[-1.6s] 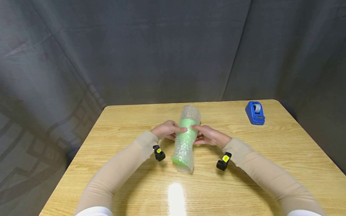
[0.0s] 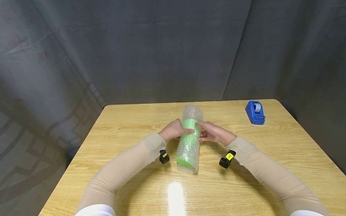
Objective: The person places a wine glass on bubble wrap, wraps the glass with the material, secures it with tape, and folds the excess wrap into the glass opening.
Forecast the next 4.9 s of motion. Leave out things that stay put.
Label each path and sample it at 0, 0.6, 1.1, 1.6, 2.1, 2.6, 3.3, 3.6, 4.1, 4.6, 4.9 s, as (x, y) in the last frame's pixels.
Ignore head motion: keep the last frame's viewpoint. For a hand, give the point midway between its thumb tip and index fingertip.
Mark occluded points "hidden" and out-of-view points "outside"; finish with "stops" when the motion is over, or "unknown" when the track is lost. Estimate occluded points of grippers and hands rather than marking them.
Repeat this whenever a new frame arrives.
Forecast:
right hand: (198, 128) (197, 131) (196, 131) (196, 131) (196, 132) (200, 134) (200, 131) stops

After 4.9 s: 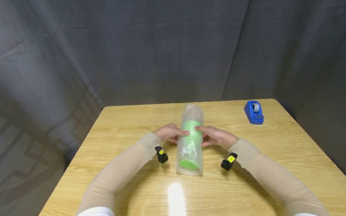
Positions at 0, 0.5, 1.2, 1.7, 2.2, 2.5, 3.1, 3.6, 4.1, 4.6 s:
left hand: (190, 136) (187, 135) (191, 135) (191, 135) (188, 135) (187, 133) stops

